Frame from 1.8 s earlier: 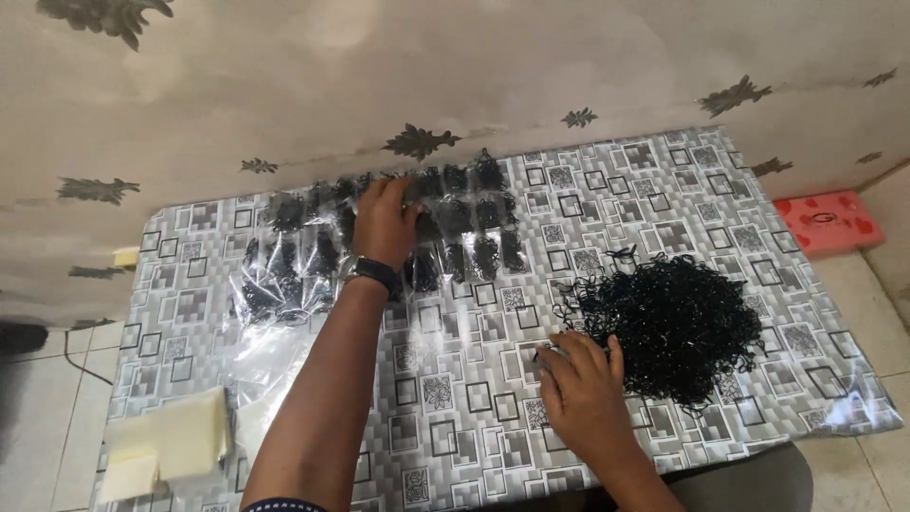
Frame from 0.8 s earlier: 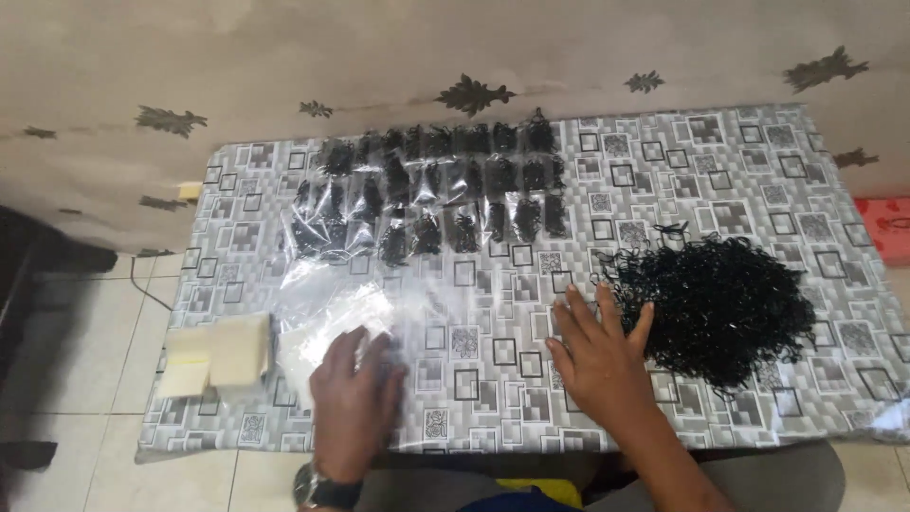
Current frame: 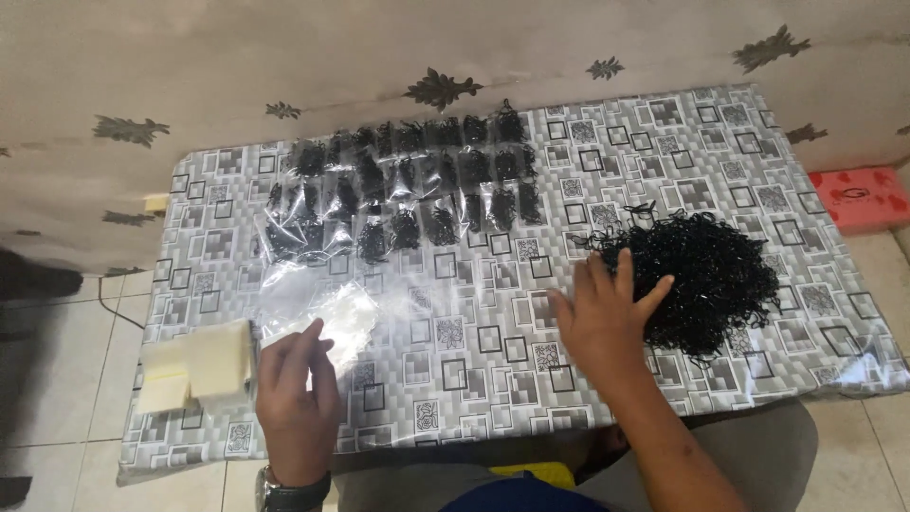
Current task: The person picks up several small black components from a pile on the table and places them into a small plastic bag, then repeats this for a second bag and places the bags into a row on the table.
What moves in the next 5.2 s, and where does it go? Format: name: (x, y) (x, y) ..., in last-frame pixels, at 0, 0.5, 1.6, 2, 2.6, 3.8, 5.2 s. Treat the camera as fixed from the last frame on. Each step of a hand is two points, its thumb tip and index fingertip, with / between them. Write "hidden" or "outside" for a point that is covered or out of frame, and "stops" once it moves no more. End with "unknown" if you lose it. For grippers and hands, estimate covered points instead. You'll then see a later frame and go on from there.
small clear plastic bag: (324, 346) (432, 317) (528, 287) (543, 303) (539, 309) (527, 296) (541, 298)
left hand: (315, 349)/(321, 324) (443, 334)/(429, 294) (527, 309)/(523, 260) (527, 303)/(525, 305) (532, 307)/(530, 305) (516, 296)/(526, 276) (536, 318)/(545, 279)
right hand: (553, 294)/(578, 264) (620, 232)/(632, 206) (546, 318)/(545, 334) (557, 305)/(565, 294) (547, 302)/(555, 304) (533, 313)/(533, 296) (544, 327)/(526, 303)

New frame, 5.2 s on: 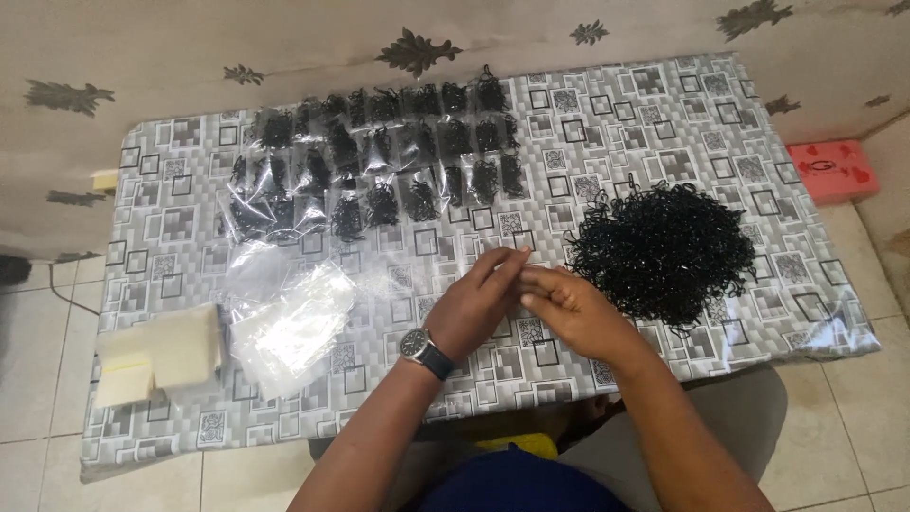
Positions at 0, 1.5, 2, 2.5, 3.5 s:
small clear plastic bag: (523, 273) (495, 258) (477, 260) stops
left hand: (518, 293)/(527, 253) (508, 283)/(493, 231) (505, 277)/(482, 227) (508, 283)/(487, 231) (499, 274)/(478, 227)
right hand: (527, 302)/(508, 278) (520, 249)/(509, 244) (616, 263)/(630, 237) (579, 250)/(581, 242) (548, 245)/(527, 237)

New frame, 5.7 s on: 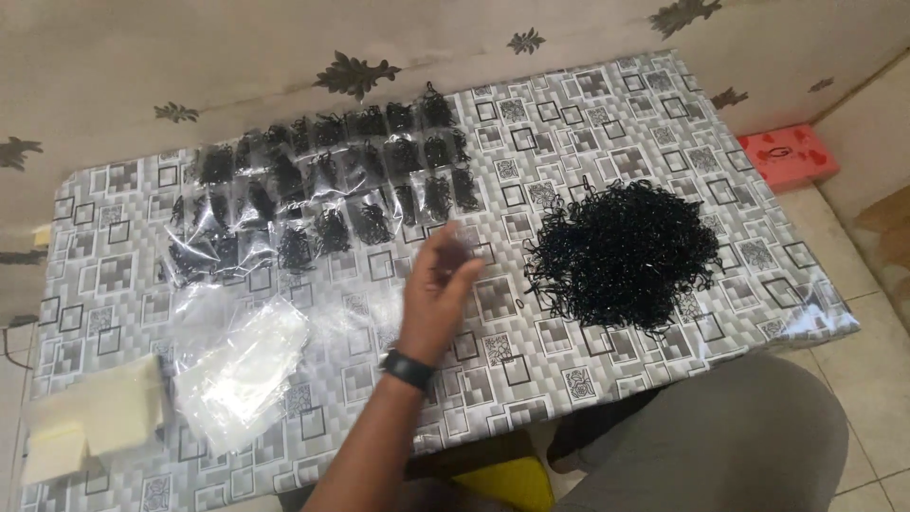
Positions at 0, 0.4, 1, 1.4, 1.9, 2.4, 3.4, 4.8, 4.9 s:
small clear plastic bag: (456, 256) (414, 279) (427, 282) (430, 280) (424, 280) (431, 282) stops
pinch of black rubber bands: hidden hidden hidden hidden (540, 266) (480, 249) (442, 270) stops
left hand: (481, 267)/(462, 226) (444, 285)/(413, 239) (458, 298)/(432, 245) (457, 298)/(430, 244) (456, 295)/(428, 242) (459, 298)/(435, 247) (458, 295)/(430, 242) (448, 294)/(439, 257) (448, 294)/(439, 257)

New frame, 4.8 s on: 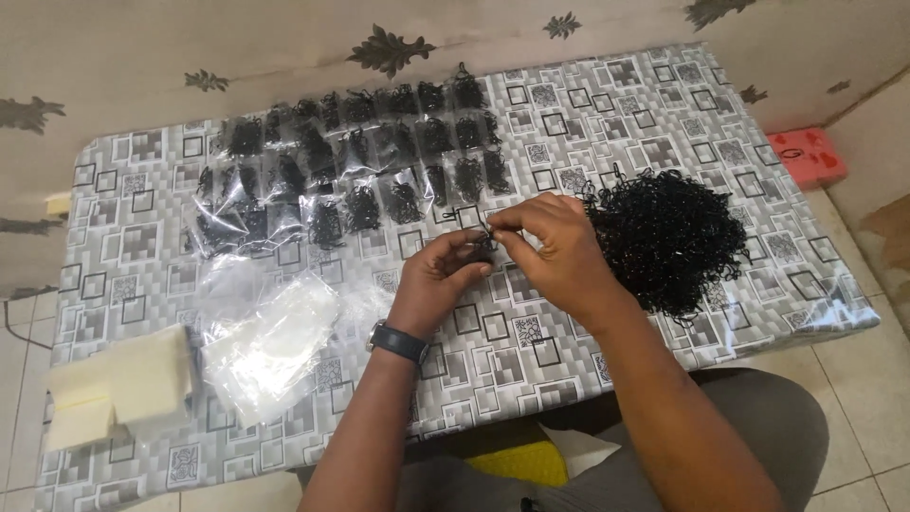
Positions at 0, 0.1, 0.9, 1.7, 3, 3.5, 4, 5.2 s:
small clear plastic bag: (472, 250) (473, 252) (480, 255) (480, 252) (455, 240) (466, 248) (489, 261) (444, 231)
left hand: (488, 266)/(479, 229) (488, 266)/(479, 229) (491, 270)/(483, 236) (492, 273)/(487, 238) (453, 239)/(448, 223) (466, 254)/(455, 229) (491, 276)/(485, 239) (431, 233)/(430, 224)
right hand: (501, 234)/(492, 228) (503, 232)/(492, 227) (552, 242)/(550, 229) (502, 223)/(499, 211) (544, 285)/(540, 268) (588, 265)/(580, 257) (530, 225)/(530, 213) (552, 224)/(568, 210)

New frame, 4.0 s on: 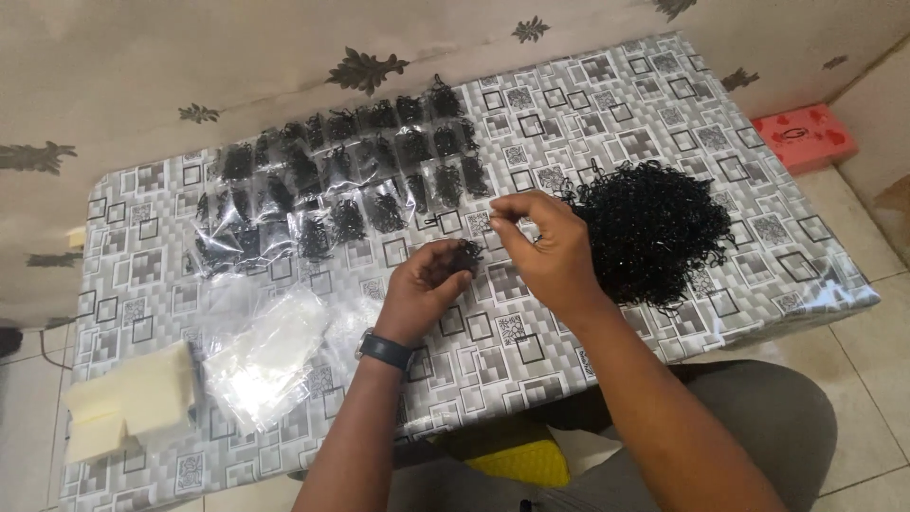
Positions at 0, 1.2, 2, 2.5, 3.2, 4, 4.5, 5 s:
small clear plastic bag: (461, 260) (415, 233) (195, 207) (229, 166) stops
small clear plastic bag: hidden hidden hidden hidden hidden (269, 345) (341, 325) (492, 290)
left hand: (470, 276)/(462, 240) (408, 238)/(407, 229) (195, 213)/(164, 186) (226, 172)/(197, 138) (254, 179)/(232, 148) (256, 361)/(247, 336) (336, 334)/(325, 312) (483, 275)/(483, 275)
right hand: (495, 223)/(492, 211) (530, 221)/(546, 206) (539, 232)/(545, 208) (541, 231)/(545, 208) (539, 225)/(545, 208) (590, 244)/(585, 230) (521, 269)/(517, 241) (511, 284)/(505, 283)

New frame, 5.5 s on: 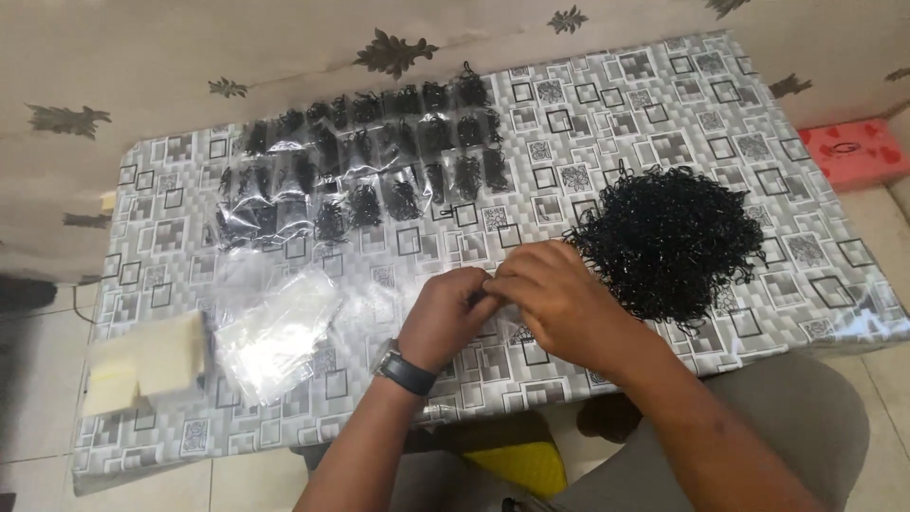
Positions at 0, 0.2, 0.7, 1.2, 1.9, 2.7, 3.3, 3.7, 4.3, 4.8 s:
small clear plastic bag: (491, 289) (508, 300) (519, 284) (513, 286) (515, 279) (495, 276) (455, 264) (413, 252) (434, 266) (434, 269)
left hand: (501, 297)/(498, 296) (507, 304)/(500, 302) (515, 288)/(514, 269) (504, 281)/(503, 272) (501, 277)/(503, 271) (492, 282)/(477, 234) (473, 281)/(454, 239) (431, 263)/(406, 230) (452, 277)/(428, 238) (452, 279)/(430, 239)
right hand: (519, 296)/(494, 293) (521, 298)/(513, 300) (530, 279)/(529, 274) (521, 280)/(522, 275) (528, 274)/(525, 272) (519, 275)/(515, 262) (500, 258)/(490, 245) (461, 237)/(449, 230) (602, 247)/(604, 239) (598, 234)/(597, 223)

